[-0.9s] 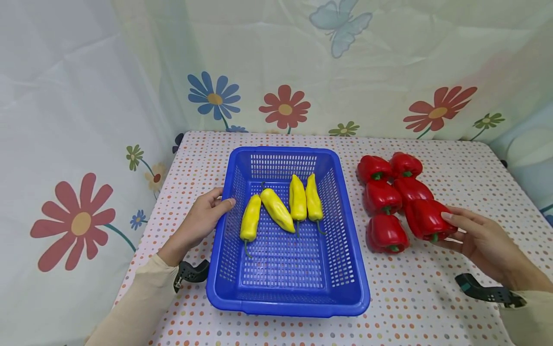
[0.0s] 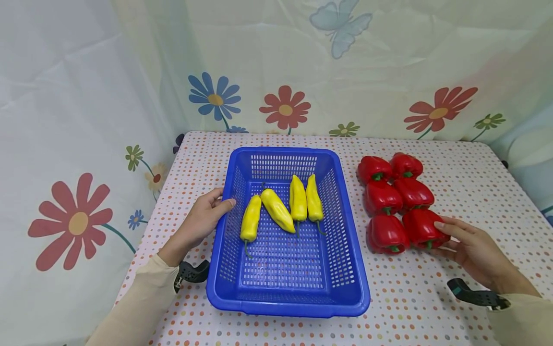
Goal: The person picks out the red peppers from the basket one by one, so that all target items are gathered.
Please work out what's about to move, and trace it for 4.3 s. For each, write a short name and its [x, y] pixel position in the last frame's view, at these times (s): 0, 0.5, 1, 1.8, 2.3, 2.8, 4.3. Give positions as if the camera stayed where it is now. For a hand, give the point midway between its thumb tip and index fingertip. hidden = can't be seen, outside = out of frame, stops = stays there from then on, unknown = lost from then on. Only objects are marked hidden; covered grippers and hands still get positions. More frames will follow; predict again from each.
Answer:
right hand: [445, 221] [444, 223] [439, 221] [441, 221] [440, 221] [439, 220] [450, 211]

